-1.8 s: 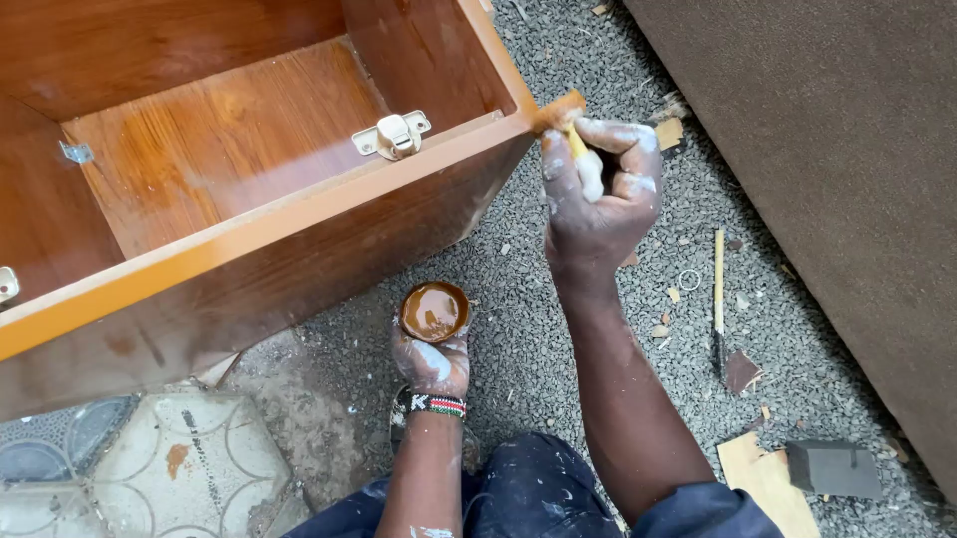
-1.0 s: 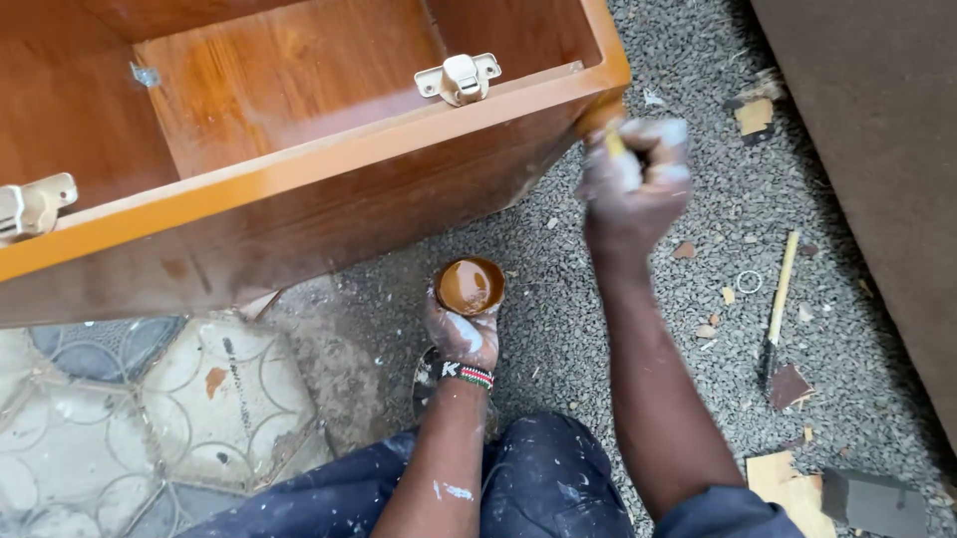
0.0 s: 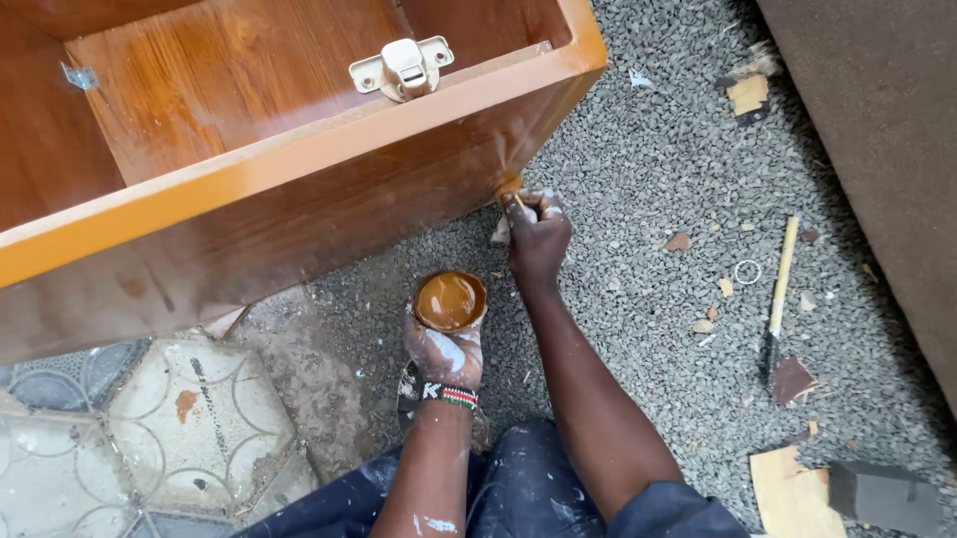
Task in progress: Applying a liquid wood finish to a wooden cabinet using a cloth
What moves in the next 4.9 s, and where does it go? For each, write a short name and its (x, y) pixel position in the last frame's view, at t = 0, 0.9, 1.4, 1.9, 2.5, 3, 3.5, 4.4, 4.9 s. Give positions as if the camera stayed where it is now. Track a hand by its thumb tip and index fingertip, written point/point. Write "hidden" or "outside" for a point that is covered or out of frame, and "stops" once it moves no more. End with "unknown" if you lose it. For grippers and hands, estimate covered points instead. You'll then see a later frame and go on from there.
small brown-stained cup: (450, 302) (455, 305) (456, 306) (447, 309) (462, 299) (471, 306) (459, 317) (473, 303) (536, 281)
stained cloth applicator pad: (510, 202) (533, 188) (589, 136) (495, 219) (532, 188) (731, 81) (503, 222) (536, 183) (684, 206)
left hand: (415, 300)/(428, 287) (418, 297)/(437, 286) (421, 303)/(437, 286) (412, 297)/(422, 287) (429, 296)/(437, 278) (428, 313)/(446, 291) (420, 307)/(439, 295) (435, 305)/(448, 295) (485, 274)/(511, 258)
right hand: (511, 193)/(514, 201) (541, 171)/(548, 175) (580, 133)/(593, 142) (495, 215)/(496, 211) (543, 173)/(550, 170) (736, 53)/(779, 43) (512, 214)/(511, 213) (547, 168)/(552, 162) (667, 239)/(687, 188)

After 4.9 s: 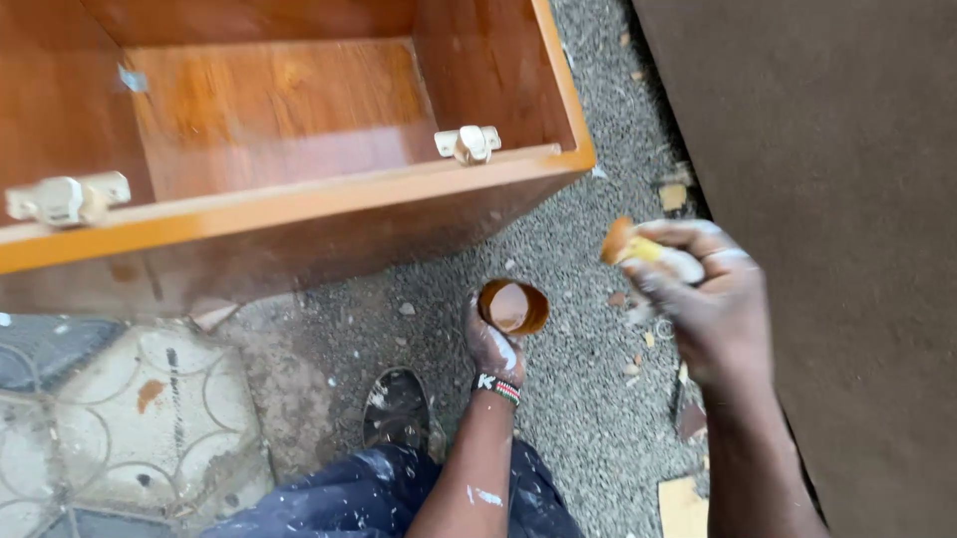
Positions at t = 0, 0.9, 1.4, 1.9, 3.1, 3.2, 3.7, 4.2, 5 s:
small brown-stained cup: (513, 308) (541, 316) (549, 316) (549, 318) (449, 332) (449, 332) (454, 330) (474, 330) (448, 341)
stained cloth applicator pad: (640, 250) (564, 322) (575, 340) (576, 337) (492, 268) (487, 270) (500, 250) (603, 208) (481, 272)
left hand: (473, 296)/(494, 287) (513, 290)/(526, 294) (514, 299)/(532, 300) (519, 296)/(535, 295) (419, 312)/(430, 316) (420, 313)/(431, 317) (425, 309)/(433, 312) (446, 325)/(447, 315) (418, 323)/(416, 320)
right hand: (629, 268)/(642, 240) (566, 332)/(557, 321) (582, 331)/(571, 328) (577, 328)/(565, 326) (498, 265)/(497, 260) (493, 264)/(491, 263) (505, 247)/(506, 249) (609, 193)/(605, 181) (476, 265)/(481, 263)

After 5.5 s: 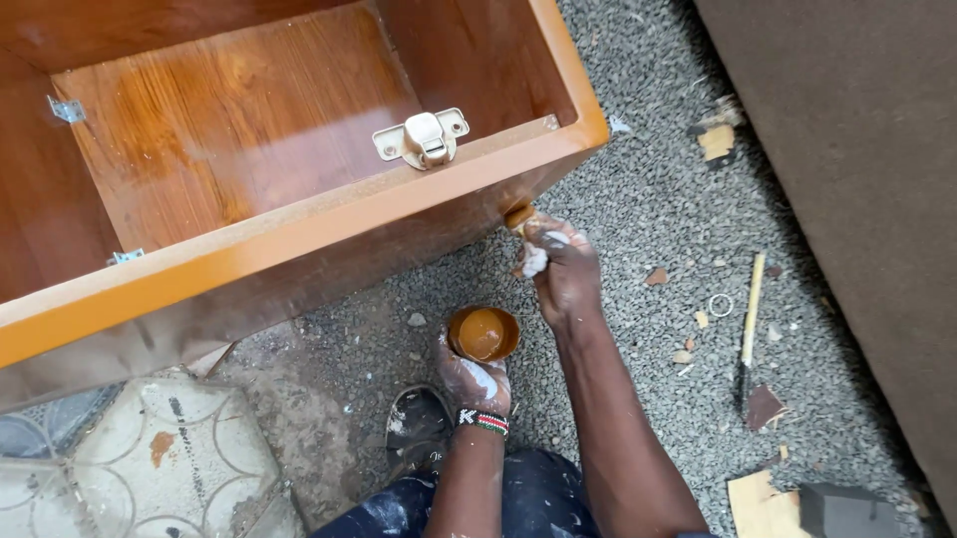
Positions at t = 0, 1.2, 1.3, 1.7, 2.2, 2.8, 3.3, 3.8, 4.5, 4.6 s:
small brown-stained cup: (483, 333) outside outside hidden outside hidden hidden hidden hidden hidden
stained cloth applicator pad: (525, 233) (189, 247) (29, 299) outside hidden hidden hidden hidden hidden hidden
left hand: (447, 331)/(448, 320) outside outside unknown
right hand: (535, 228)/(536, 223) (147, 249)/(190, 245) outside/(40, 300) outside unknown

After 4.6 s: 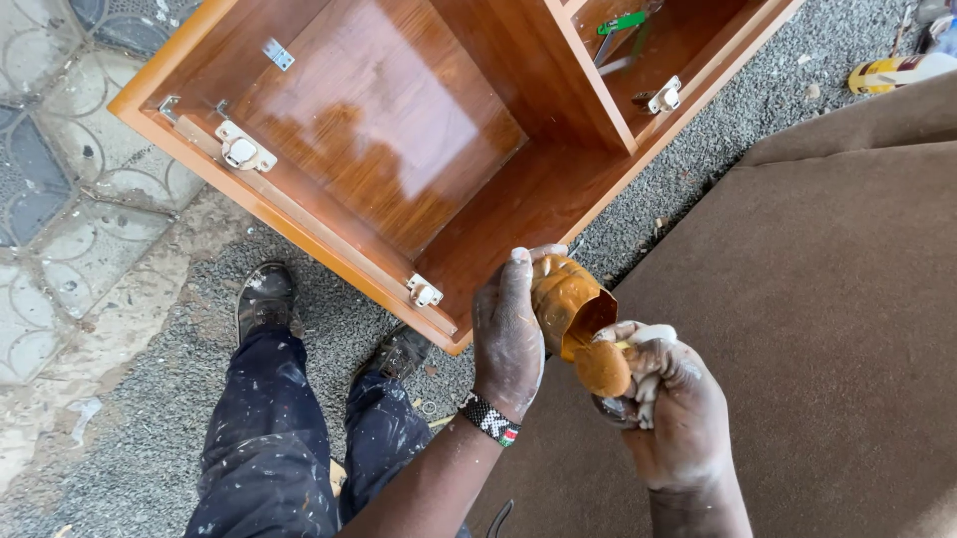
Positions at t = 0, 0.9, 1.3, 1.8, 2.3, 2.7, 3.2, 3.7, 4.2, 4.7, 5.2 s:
small brown-stained cup: (571, 305) (164, 69) outside outside outside outside outside outside (527, 13) (555, 0) outside
stained cloth applicator pad: (616, 368) (378, 41) outside outside (182, 61) outside outside (213, 107) outside (585, 47) outside
left hand: (515, 252)/(564, 258) outside outside outside outside outside outside outside outside outside outside
right hand: (636, 359)/(630, 353) (361, 45)/(375, 26) outside outside (169, 85)/(178, 62) outside outside (195, 110)/(197, 103) outside (617, 64)/(571, 35) outside

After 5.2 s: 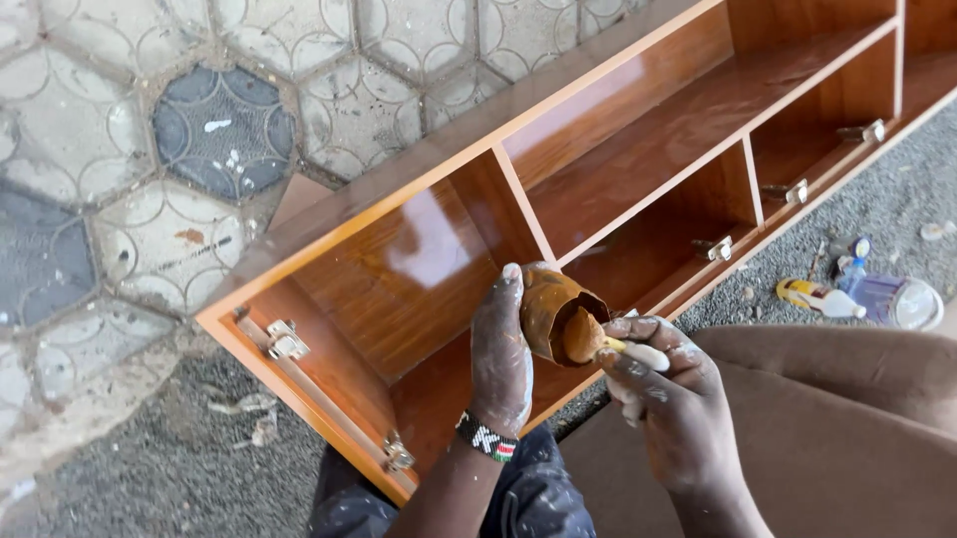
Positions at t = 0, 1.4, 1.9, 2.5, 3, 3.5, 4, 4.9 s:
small brown-stained cup: (562, 315) (692, 241) (660, 196) (554, 246) (513, 289) (478, 331) (552, 282) (655, 205)
stained cloth applicator pad: (606, 344) (745, 270) (755, 184) (618, 70) (553, 123) (450, 182) (564, 109) (616, 77)
left hand: (509, 273)/(542, 270) (636, 223)/(664, 204) (610, 195)/(624, 168) (508, 245)/(526, 224) (468, 297)/(480, 266) (431, 341)/(444, 311) (504, 284)/(521, 256) (624, 196)/(630, 180)
right hand: (608, 353)/(609, 336) (744, 273)/(732, 271) (759, 187)/(751, 190) (616, 67)/(616, 57) (547, 134)/(548, 116) (437, 189)/(442, 183) (566, 117)/(558, 100) (622, 87)/(622, 66)

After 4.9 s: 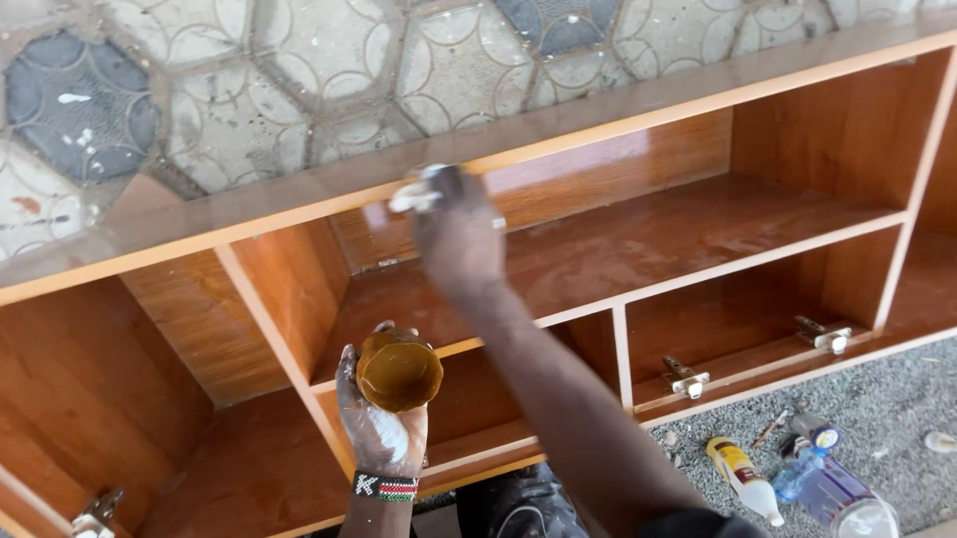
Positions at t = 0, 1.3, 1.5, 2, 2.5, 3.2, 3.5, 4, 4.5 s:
small brown-stained cup: (398, 371) (475, 316) (501, 308) (558, 294) (587, 296) (585, 328) (679, 288) (834, 240) (715, 232)
stained cloth applicator pad: (417, 194) (502, 336) (516, 325) (579, 314) (620, 332) (616, 381) (727, 345) (952, 261) (836, 89)
left hand: (349, 351)/(388, 327) (417, 292)/(463, 272) (446, 285)/(489, 265) (505, 267)/(545, 254) (528, 263)/(570, 252) (529, 290)/(570, 278) (617, 254)/(656, 239) (771, 216)/(806, 194) (662, 218)/(680, 199)
right hand: (425, 208)/(429, 183) (522, 359)/(521, 350) (535, 346)/(519, 325) (577, 317)/(570, 298) (625, 335)/(610, 319) (629, 372)/(607, 369) (742, 336)/(711, 332) (954, 247)/(942, 239) (825, 97)/(836, 76)

